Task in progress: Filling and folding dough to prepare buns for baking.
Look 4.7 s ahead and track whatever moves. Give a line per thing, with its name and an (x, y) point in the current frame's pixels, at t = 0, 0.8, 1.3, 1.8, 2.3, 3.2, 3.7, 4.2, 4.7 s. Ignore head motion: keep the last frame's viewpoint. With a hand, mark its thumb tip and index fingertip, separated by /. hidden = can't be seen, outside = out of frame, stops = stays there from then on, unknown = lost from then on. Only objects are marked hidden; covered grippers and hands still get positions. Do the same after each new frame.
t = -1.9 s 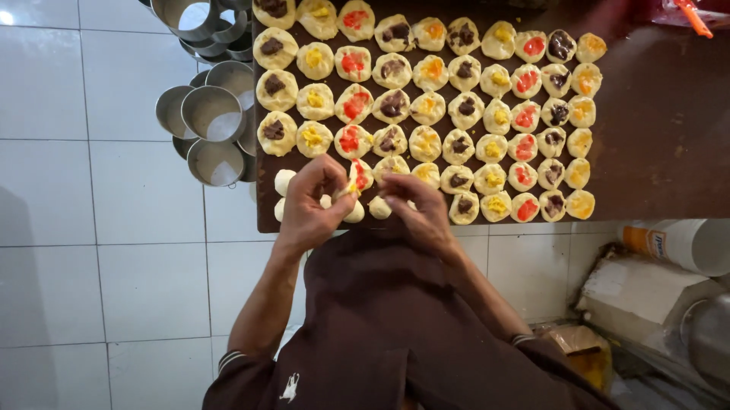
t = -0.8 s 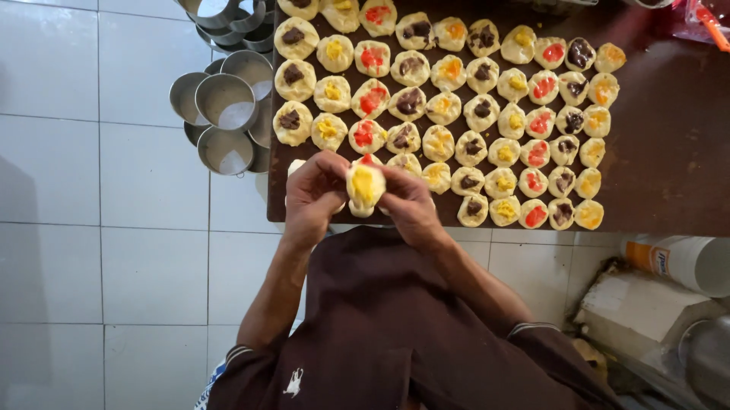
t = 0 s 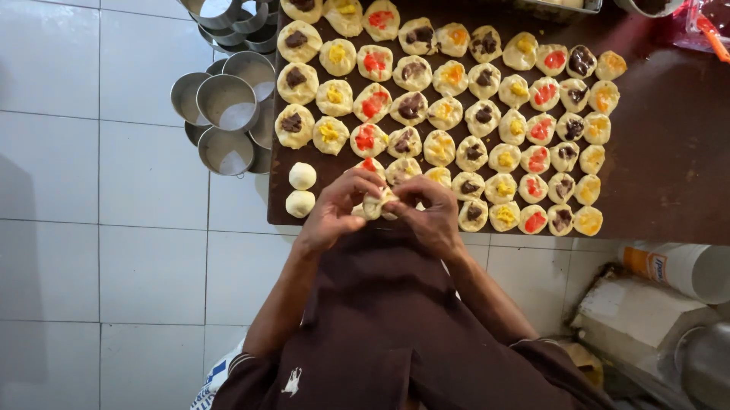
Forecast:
dough piece with yellow filling: (378, 202) (385, 188) (382, 191) (335, 172) stops
dough piece with red filling: (368, 171) (368, 171) (368, 171) (368, 171) (374, 175) (364, 175) (369, 199) (374, 201) (373, 190)
left hand: (364, 223)/(375, 197) (385, 191)/(391, 166) (375, 217)/(376, 166) (345, 187)/(341, 161) (377, 187)/(381, 178) (360, 191)/(344, 149) (363, 226)/(374, 176) (368, 219)/(381, 188) (369, 199)/(379, 182)
right hand: (389, 203)/(392, 194) (391, 215)/(387, 191) (393, 203)/(395, 193) (421, 191)/(421, 162) (444, 183)/(444, 165) (380, 197)/(385, 168) (384, 206)/(384, 183) (384, 203)/(390, 191) (384, 193)/(393, 177)

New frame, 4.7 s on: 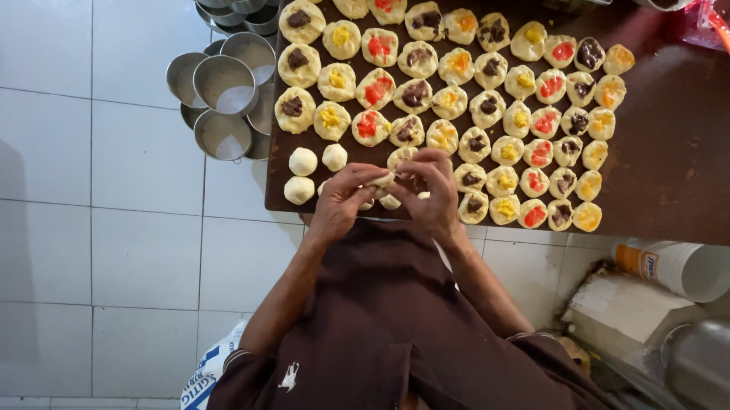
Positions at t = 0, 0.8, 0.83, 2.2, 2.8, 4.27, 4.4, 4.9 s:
dough piece with red filling: (382, 180) (363, 163) (363, 163) (366, 169) stops
dough piece with brown filling: (403, 161) (403, 161) (403, 161) (405, 177) (373, 202) (397, 164) stops
left hand: (374, 189)/(384, 172) (333, 168)/(318, 135) (333, 168)/(317, 135) (385, 197)/(384, 162) (356, 214)/(374, 183) (371, 191)/(346, 123) (361, 195)/(337, 126) (338, 195)/(338, 133)
right hand: (390, 184)/(400, 168) (357, 174)/(365, 150) (356, 174)/(365, 149) (429, 199)/(446, 130) (385, 208)/(390, 175) (388, 180)/(400, 153) (415, 177)/(422, 166) (458, 181)/(456, 173)

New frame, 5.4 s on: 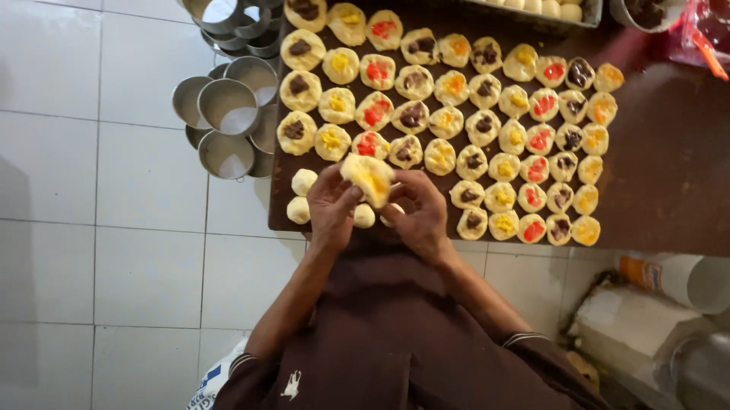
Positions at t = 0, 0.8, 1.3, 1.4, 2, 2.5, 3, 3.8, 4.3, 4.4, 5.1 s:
dough piece with orange filling: (368, 178) (371, 178) (381, 195) (384, 182) (424, 187) stops
dough piece with chocolate chunks: (297, 132) (297, 132) (297, 132) (297, 132) (297, 132) (302, 124) (223, 138) (357, 193) (371, 193) (378, 192) (364, 186)
left hand: (358, 188)/(351, 163) (372, 199)/(364, 162) (382, 206)/(390, 180) (379, 189)/(386, 169) (266, 150)/(259, 128) (314, 134)/(300, 119) (239, 145)/(226, 124) (349, 204)/(357, 182) (371, 201)/(372, 182) (369, 207)/(379, 186) (368, 192)/(368, 170)
right hand: (379, 205)/(395, 173) (382, 202)/(384, 183) (392, 205)/(394, 194) (386, 207)/(387, 185) (419, 189)/(421, 174) (435, 186)/(439, 174) (419, 187)/(419, 175) (363, 204)/(369, 188) (373, 201)/(376, 186) (379, 201)/(387, 185) (388, 198)/(404, 162)

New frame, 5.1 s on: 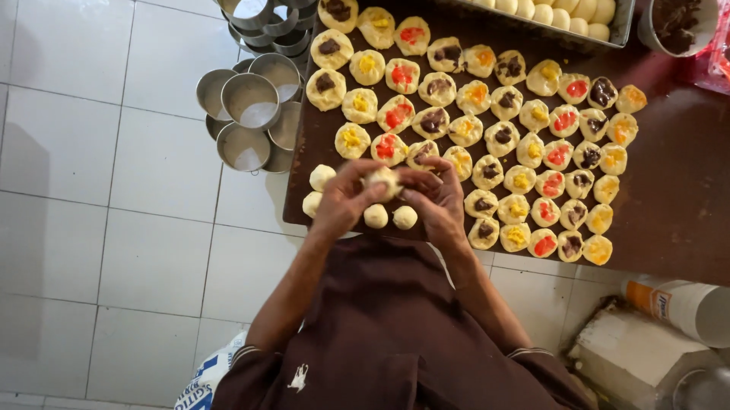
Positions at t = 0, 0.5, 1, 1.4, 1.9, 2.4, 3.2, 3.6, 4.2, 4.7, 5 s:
dough piece with chocolate chunks: (382, 182) (316, 142) stops
dough piece with yellow filling: (352, 140) (352, 140) (362, 142) (412, 176) (398, 185) (396, 169) (382, 170) (350, 141) stops
dough piece with red filling: (388, 149) (388, 149) (388, 149) (388, 149) (388, 149) (388, 149) (388, 149) (388, 149) (407, 161) (390, 168) (369, 168)
left hand: (384, 189)/(386, 168) (341, 151)/(329, 116) (374, 153)/(367, 144) (398, 188)/(402, 164) (384, 193)/(392, 179) (396, 173)/(392, 147) (402, 170)/(408, 153) (357, 152)/(368, 129) (391, 165)/(401, 156) (383, 186)/(367, 148) (366, 177)/(353, 154)
right hand: (405, 196)/(423, 161) (432, 201)/(434, 176) (433, 197)/(435, 176) (405, 190)/(409, 161) (397, 200)/(404, 180) (404, 194)/(410, 174) (422, 202)/(437, 145) (430, 202)/(447, 163) (436, 195)/(435, 178) (393, 188)/(423, 146) (379, 194)/(390, 176)

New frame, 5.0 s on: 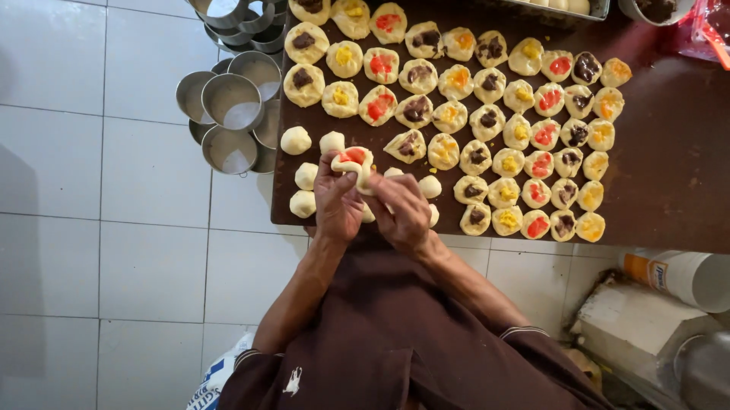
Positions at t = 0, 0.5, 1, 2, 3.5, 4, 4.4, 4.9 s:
dough piece with red filling: (355, 165) (376, 169) (387, 185) (367, 148) stops
dough piece with brown filling: (406, 146) (406, 146) (406, 146) (400, 149) (373, 183) (384, 197) (396, 152) (398, 154)
left hand: (352, 175)/(337, 153) (370, 184)/(353, 137) (376, 194)/(388, 176) (312, 150)/(317, 134) (366, 194)/(366, 171) (373, 193)/(383, 174) (366, 182)/(342, 140) (356, 184)/(364, 167)
right hand: (366, 192)/(375, 173) (389, 189)/(391, 169) (396, 191)/(402, 163) (382, 153)/(380, 135) (377, 204)/(382, 190) (373, 201)/(374, 189) (392, 163)/(389, 136) (449, 167)/(453, 166)

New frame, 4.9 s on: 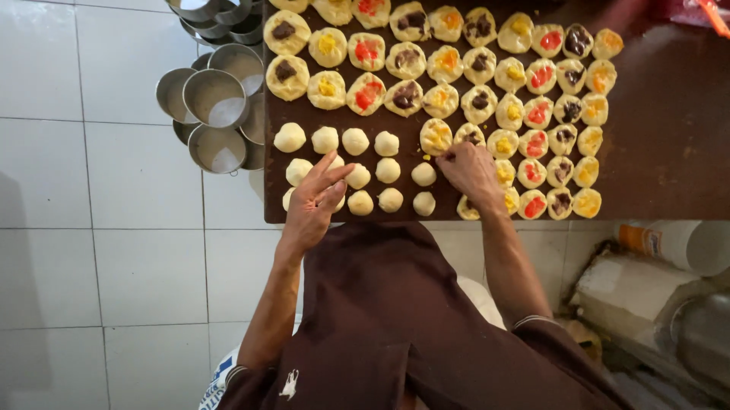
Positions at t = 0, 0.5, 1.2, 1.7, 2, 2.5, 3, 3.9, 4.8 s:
dough piece with orange filling: (436, 137) (420, 142) (353, 188) (381, 181) (418, 195) (417, 194) (346, 161) (424, 148) (424, 148)
dough piece with chocolate chunks: (287, 77) (287, 77) (287, 77) (287, 77) (287, 77) (287, 77) (287, 77) (289, 84) (372, 149)
left hand: (343, 184)/(351, 165) (363, 183)/(362, 151) (344, 195)/(343, 170) (381, 199)/(374, 172) (411, 214)/(414, 182) (404, 208)/(418, 189) (361, 173)/(362, 147) (296, 85)/(272, 80) (362, 175)/(363, 134)
right hand: (438, 159)/(443, 158) (462, 155)/(457, 146) (366, 204)/(370, 170) (389, 207)/(387, 193) (426, 205)/(431, 190) (421, 202)/(435, 186) (413, 172)/(413, 138) (436, 155)/(448, 128) (371, 180)/(363, 149)

